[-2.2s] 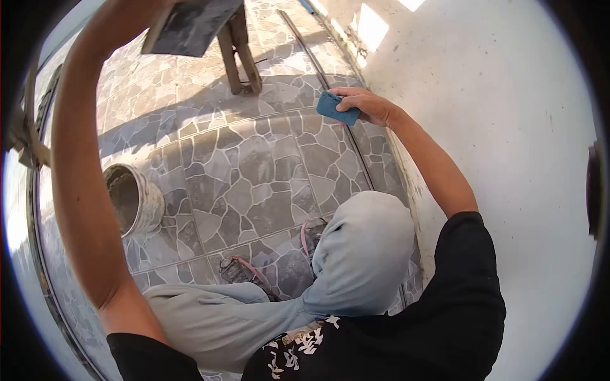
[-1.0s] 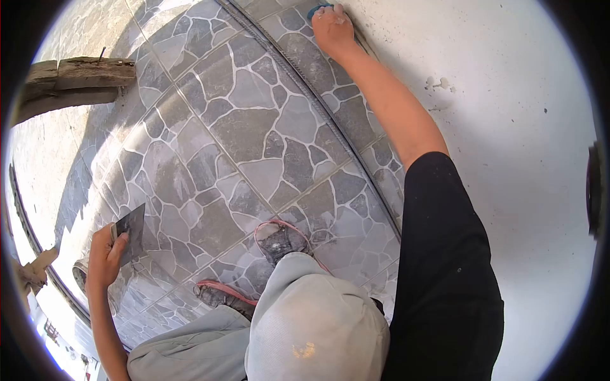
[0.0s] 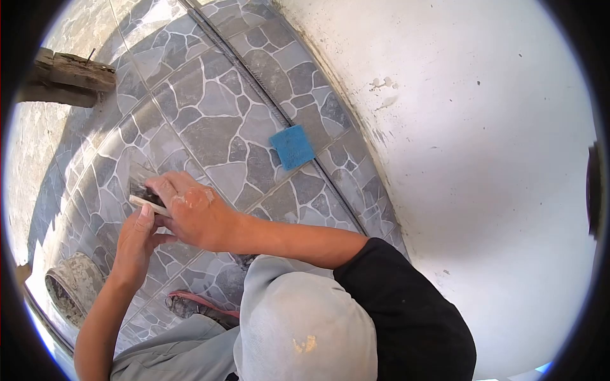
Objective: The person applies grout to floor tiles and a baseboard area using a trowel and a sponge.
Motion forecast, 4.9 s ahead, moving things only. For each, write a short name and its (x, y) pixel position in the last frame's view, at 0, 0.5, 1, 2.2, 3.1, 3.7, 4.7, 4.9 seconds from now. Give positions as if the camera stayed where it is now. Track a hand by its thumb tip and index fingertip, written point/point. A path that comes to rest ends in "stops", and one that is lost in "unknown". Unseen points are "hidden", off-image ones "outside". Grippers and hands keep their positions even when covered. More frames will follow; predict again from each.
flat metal trowel: (146, 192) (365, 124) (359, 118) (353, 120) (347, 88) (303, 43) (295, 23) (320, 59)
left hand: (146, 205)/(163, 196) (171, 299)/(176, 293) (180, 296)/(181, 288) stops
right hand: (156, 225)/(154, 184) (366, 127)/(377, 128) (354, 122)/(364, 122) (359, 132)/(364, 125) (350, 98)/(357, 92) (306, 49)/(312, 48) (291, 20)/(297, 15) (319, 58)/(326, 55)

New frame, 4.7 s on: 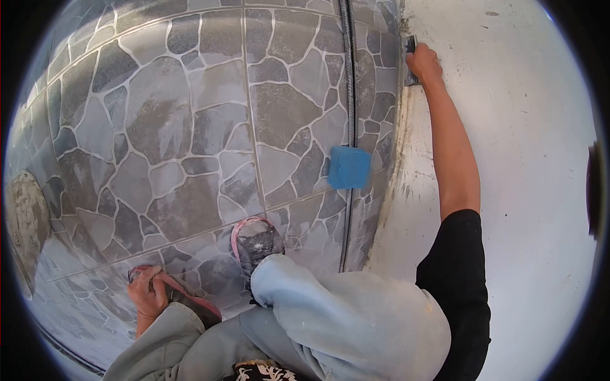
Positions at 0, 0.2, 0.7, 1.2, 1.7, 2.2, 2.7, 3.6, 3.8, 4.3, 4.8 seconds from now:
blue sponge: (349, 168) (349, 168) (349, 168) (349, 168) (349, 168) (368, 238) (375, 220) (394, 184) (381, 177) (377, 181) (373, 186)
flat metal trowel: (411, 57) (410, 105) (385, 229) (389, 170) (166, 121) (119, 169) (129, 150) (109, 162) (75, 170) (77, 159) (102, 143)
left hand: (155, 277)/(157, 270) (155, 275)/(157, 269) (146, 286)/(153, 280) (167, 274)/(187, 258) (174, 188)/(161, 167) (129, 201)/(119, 173) (131, 180)/(126, 161) (113, 197)/(111, 178) (79, 200)/(79, 183) (82, 193)/(84, 177) (103, 177)/(104, 158)
right hand: (412, 53)/(417, 52) (412, 105)/(416, 105) (382, 233)/(386, 230) (379, 181)/(385, 176) (309, 241)/(353, 171) (369, 243)/(384, 243) (375, 218)/(381, 223) (390, 198)/(404, 192) (381, 185)/(390, 183) (412, 43)/(426, 35) (369, 197)/(381, 190)

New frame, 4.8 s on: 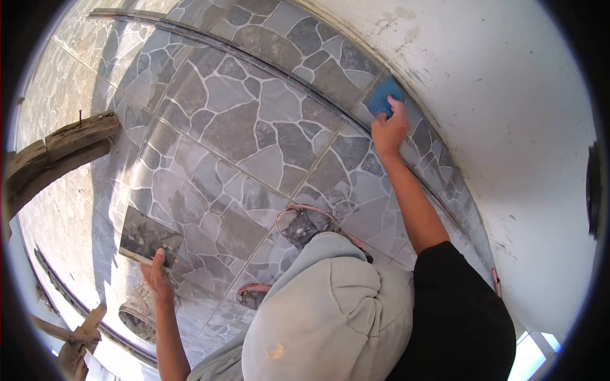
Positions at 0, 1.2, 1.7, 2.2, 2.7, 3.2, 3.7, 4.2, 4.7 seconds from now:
blue sponge: (384, 99) (368, 90) (315, 81) (273, 26) (382, 80) (334, 48) (278, 22) (216, 12) (215, 2)
flat metal trowel: (150, 238) (147, 257) (135, 277) (147, 248) (144, 236) (148, 261) (148, 259) (160, 295) (155, 297)
left hand: (158, 251)/(157, 243) (159, 271)/(157, 261) (148, 287)/(145, 277) (158, 259)/(159, 251) (154, 250)/(155, 242) (158, 272)/(159, 264) (157, 272)/(154, 261) (170, 306)/(162, 293) (166, 309)/(155, 294)
right hand: (385, 113)/(390, 98) (374, 102)/(372, 86) (331, 75)/(312, 71) (281, 32)/(291, 13) (384, 82)/(394, 78) (169, 16)/outside (278, 22)/(289, 11) (226, 7)/(227, 2) (224, 8)/outside

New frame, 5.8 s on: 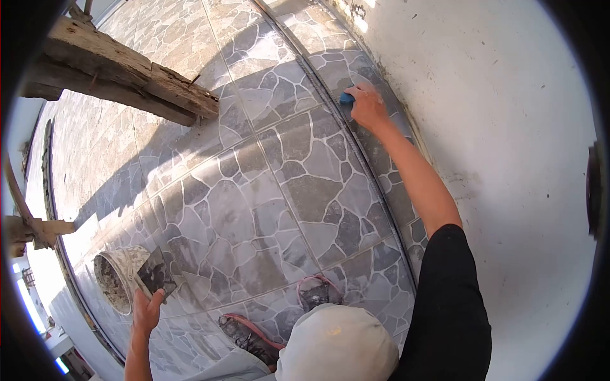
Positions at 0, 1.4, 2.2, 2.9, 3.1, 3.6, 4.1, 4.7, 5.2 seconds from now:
blue sponge: (348, 98) (198, 223) (120, 325) (73, 332) (77, 338) (89, 329) (98, 313) (78, 323) (79, 328)
flat metal trowel: (155, 276) (146, 354) (129, 313) (107, 334) (109, 334) (115, 363) (89, 341) (90, 334) (85, 328)
white grout-stained bucket: (122, 278) (122, 278) (119, 283) (94, 313) (96, 316) stops
left hand: (159, 292)/(160, 289) (152, 365)/(153, 361) (114, 302)/(124, 310) (97, 329)/(103, 328) (100, 331)/(106, 329) (110, 362)/(113, 360) (88, 346)/(88, 342) (87, 337)/(88, 333) (83, 333)/(83, 327)
right hand: (363, 98)/(357, 93) (202, 215)/(190, 205) (115, 335)/(111, 303) (75, 340)/(67, 316) (80, 342)/(72, 330) (90, 334)/(89, 328) (99, 313)/(99, 312) (81, 324)/(76, 320) (82, 329)/(77, 326)

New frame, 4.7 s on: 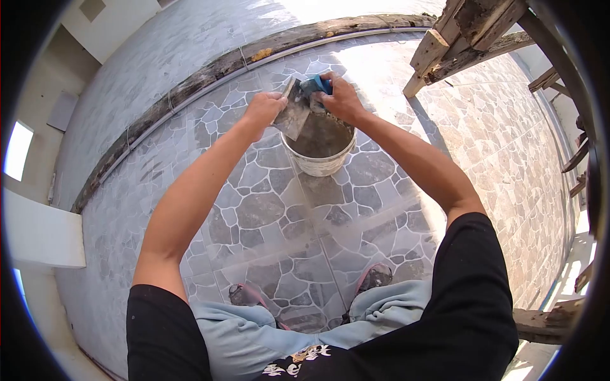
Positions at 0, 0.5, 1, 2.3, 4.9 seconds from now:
blue sponge: (315, 87) (307, 88) (302, 112) (301, 115) hidden
flat metal trowel: (293, 110) (303, 97) (296, 107) (278, 107) (120, 184)
left hand: (287, 100)/(293, 103) (291, 88)/(300, 89) (284, 101)/(289, 99) (260, 100)/(276, 97) (112, 192)/(108, 189)
right hand: (317, 99)/(322, 82) (310, 99)/(313, 83) (317, 117)/(305, 112) (320, 116)/(303, 108) (301, 113)/(305, 109)

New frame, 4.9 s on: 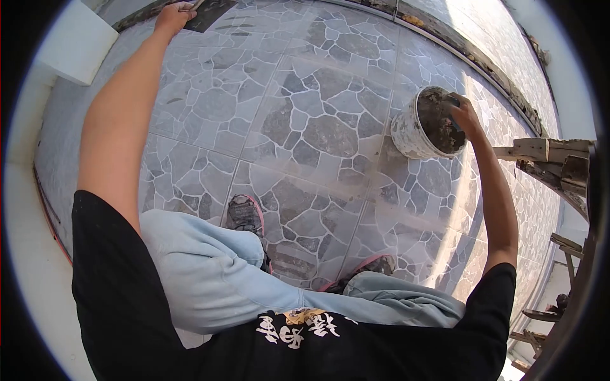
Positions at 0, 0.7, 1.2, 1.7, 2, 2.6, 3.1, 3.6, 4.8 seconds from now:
blue sponge: hidden hidden (280, 154) (280, 154) (280, 154) (305, 183) (319, 193) hidden (275, 167)
flat metal trowel: (209, 13) (211, 31) (212, 41) (265, 27) (251, 34) (197, 60) (220, 58) hidden (226, 60)

